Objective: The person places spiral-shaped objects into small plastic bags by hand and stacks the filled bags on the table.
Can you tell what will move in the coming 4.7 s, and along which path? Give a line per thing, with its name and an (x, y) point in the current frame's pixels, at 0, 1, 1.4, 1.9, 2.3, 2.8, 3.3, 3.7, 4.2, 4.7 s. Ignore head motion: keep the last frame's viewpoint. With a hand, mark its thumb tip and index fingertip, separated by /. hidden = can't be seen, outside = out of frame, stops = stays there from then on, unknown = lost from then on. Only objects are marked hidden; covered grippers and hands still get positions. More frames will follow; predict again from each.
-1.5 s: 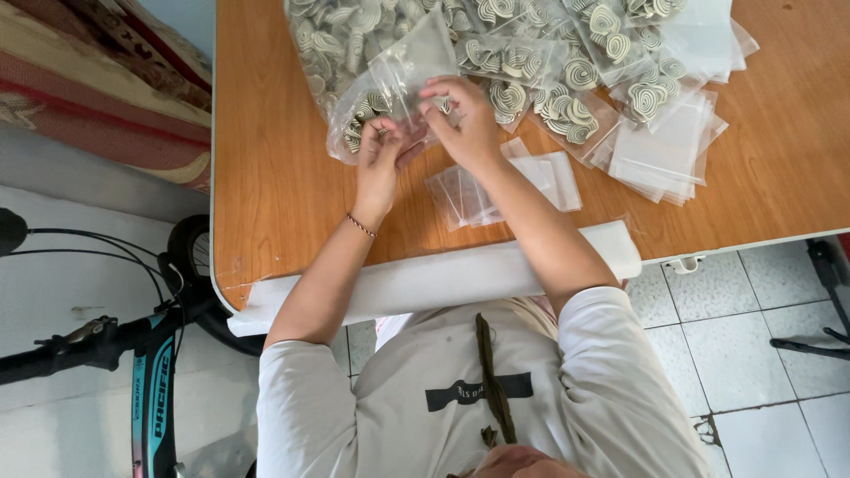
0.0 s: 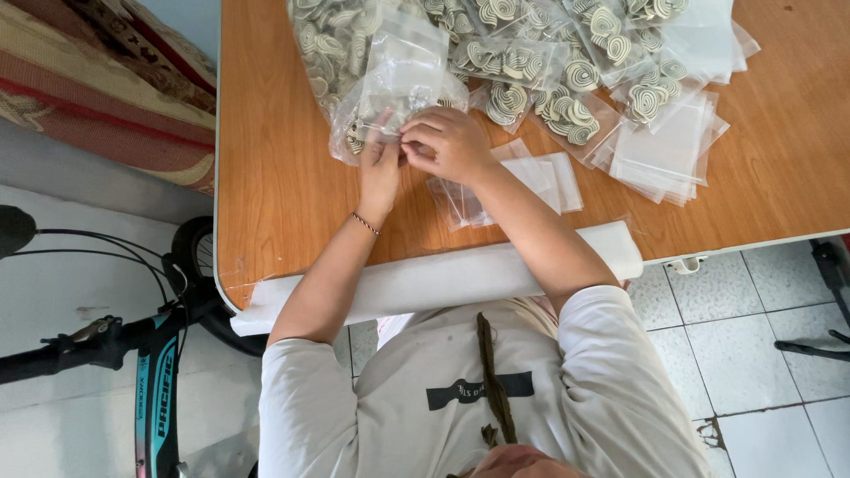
small clear zip bag: (402, 74) (377, 74) (349, 69) (333, 65) (330, 72) (350, 86) (376, 108) (420, 67) (438, 89) (438, 92)
left hand: (393, 140)/(386, 113) (400, 137)/(389, 105) (383, 122)/(385, 111) (378, 120)/(380, 110) (393, 131)/(396, 108) (414, 144)/(416, 135) (420, 145)/(404, 112) (360, 119)/(353, 97) (375, 125)/(383, 114) (383, 126)/(390, 111)
right hand: (403, 143)/(404, 140) (412, 129)/(412, 134) (391, 158)/(386, 149) (395, 148)/(382, 126) (398, 143)/(384, 115) (403, 129)/(392, 119) (430, 109)/(430, 109) (501, 64)/(494, 72) stops

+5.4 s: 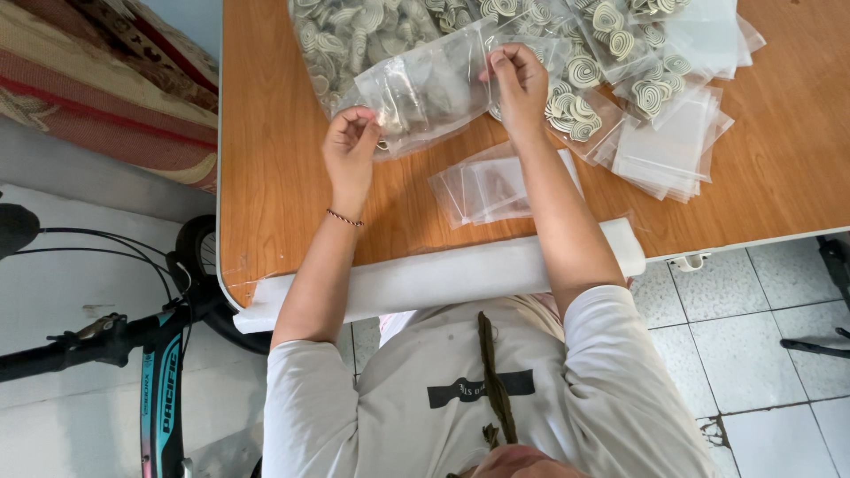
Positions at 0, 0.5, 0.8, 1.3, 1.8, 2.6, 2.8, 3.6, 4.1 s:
small clear zip bag: (425, 86) (407, 91) (404, 90) (402, 96) (402, 92) (400, 104) (395, 93) (403, 94) (409, 97)
left hand: (374, 122)/(371, 116) (348, 110)/(350, 109) (341, 108)/(341, 107) (352, 107)/(344, 105) (346, 107)/(342, 111) (341, 107)/(336, 110) (337, 106)/(332, 109) (342, 110)/(337, 115) (342, 111)/(345, 113)
right hand: (495, 55)/(489, 62) (463, 85)/(471, 76) (461, 93)/(470, 91) (450, 93)/(452, 94) (460, 86)/(454, 80) (447, 102)/(436, 98) (451, 106)/(437, 75) (458, 101)/(445, 95) (462, 112)/(447, 73)

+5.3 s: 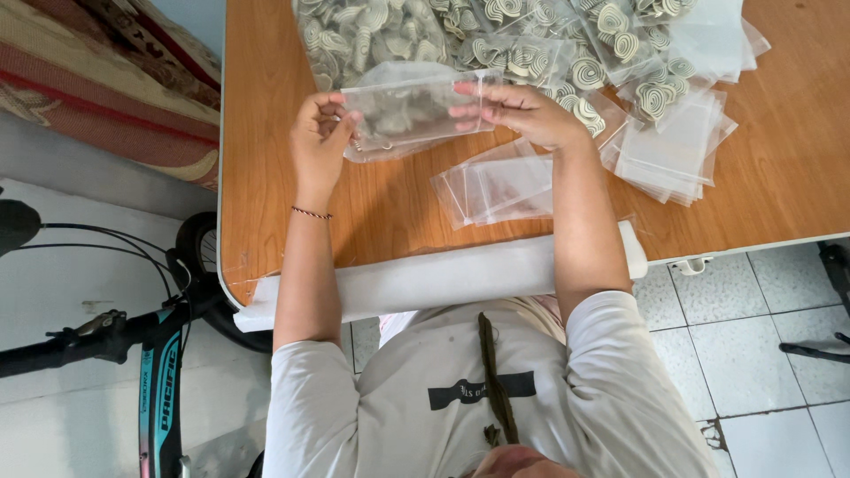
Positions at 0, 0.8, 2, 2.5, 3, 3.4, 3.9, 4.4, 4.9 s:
small clear zip bag: (417, 108) (418, 96) (419, 98) (409, 131) (382, 155) (385, 167) (389, 178) (388, 187) (388, 187)
left hand: (353, 114)/(344, 106) (351, 109)/(346, 110) (358, 109)/(338, 88) (436, 160)/(393, 94) (435, 170)/(414, 104) (430, 176)/(416, 128) (435, 189)/(415, 150) (434, 205)/(415, 154) (435, 207)/(413, 154)
right hand: (483, 113)/(456, 88) (475, 107)/(453, 93) (480, 112)/(457, 81) (453, 154)/(423, 113) (432, 168)/(413, 135) (417, 154)/(433, 155) (431, 148)/(435, 153) (439, 143)/(429, 128) (433, 134)/(423, 120)

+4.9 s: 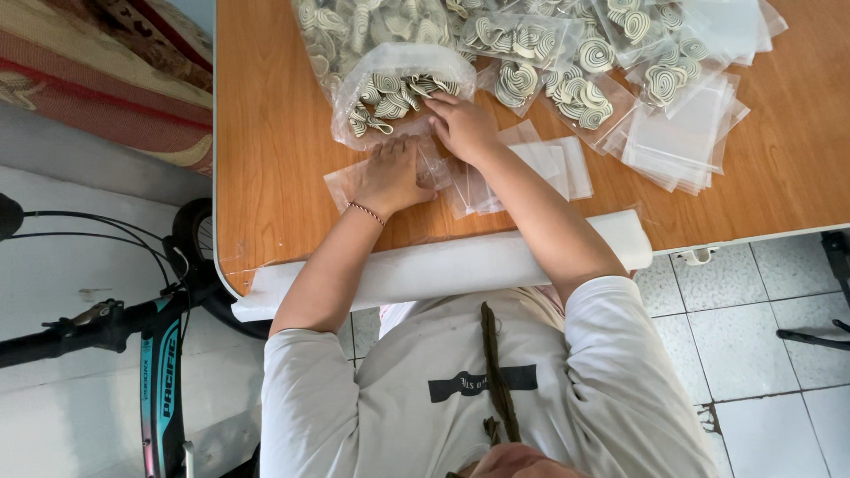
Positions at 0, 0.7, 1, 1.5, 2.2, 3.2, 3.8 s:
small clear zip bag: (388, 175) (386, 174) (386, 168) (387, 158) (388, 175) stops
left hand: (436, 197)/(414, 141) (435, 186)/(417, 135) (442, 177)/(410, 134) (436, 164)/(402, 116) (441, 187)/(410, 145) (432, 193)/(415, 144) (430, 191)/(413, 147)
right hand: (434, 120)/(423, 105) (430, 107)/(431, 102) (437, 97)/(434, 92) (446, 92)/(440, 91) (436, 115)/(427, 110) (390, 91)/(384, 86) (384, 90)/(388, 83)

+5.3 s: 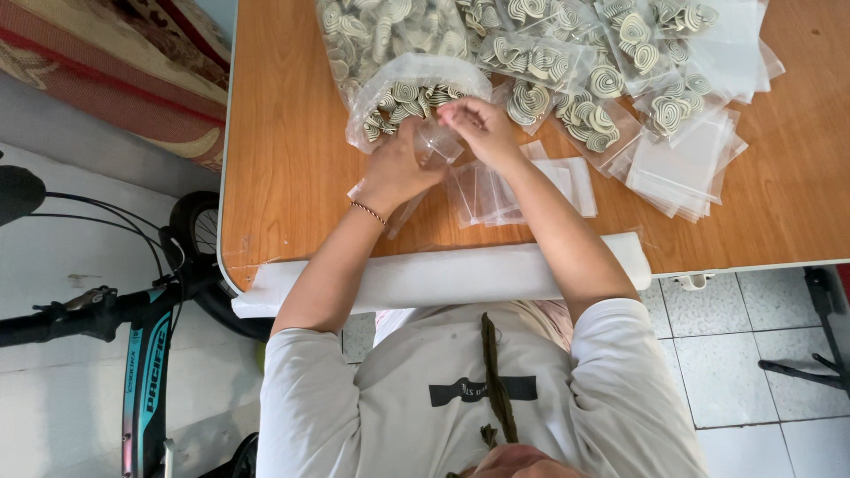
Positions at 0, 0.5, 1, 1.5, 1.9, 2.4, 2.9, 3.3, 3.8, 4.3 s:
small clear zip bag: (414, 166) (426, 141) (469, 128) (466, 138) stops
left hand: (448, 174)/(421, 129) (446, 148)/(420, 97) (385, 109)/(383, 77) (436, 164)/(424, 135) (451, 181)/(441, 117) (455, 190)/(432, 128) (455, 185)/(439, 139) (420, 153)/(412, 125) (394, 142)/(406, 135) (398, 148)/(395, 141)
right hand: (443, 118)/(439, 113) (428, 174)/(425, 99) (472, 159)/(470, 111) (474, 167)/(467, 121) (474, 171)/(465, 124) (476, 182)/(459, 132) (462, 189)/(454, 134) (460, 176)/(461, 130) stops

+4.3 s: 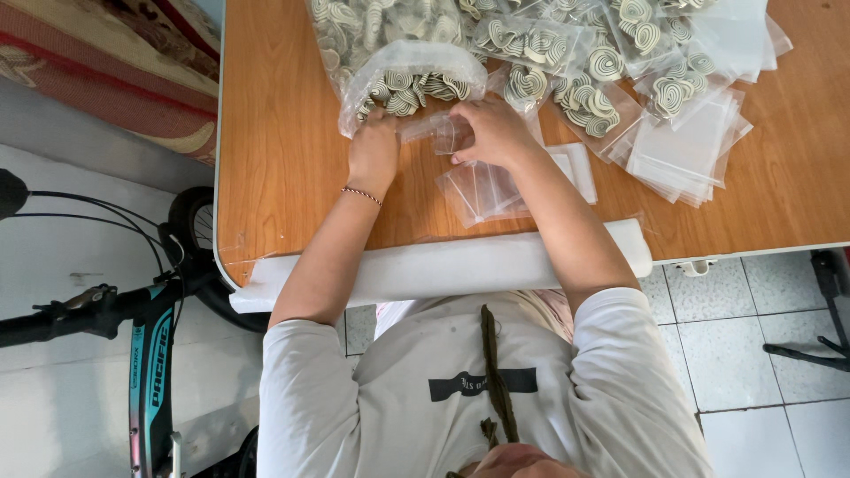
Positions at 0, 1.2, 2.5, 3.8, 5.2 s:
left hand: (394, 139)/(390, 132) (408, 138)/(396, 107) (411, 125)/(378, 99) (385, 126)/(385, 126) (421, 139)/(423, 134)
right hand: (457, 166)/(455, 117) (450, 167)/(448, 116) (445, 172)/(445, 121) (445, 169)/(451, 123) (442, 176)/(444, 116)

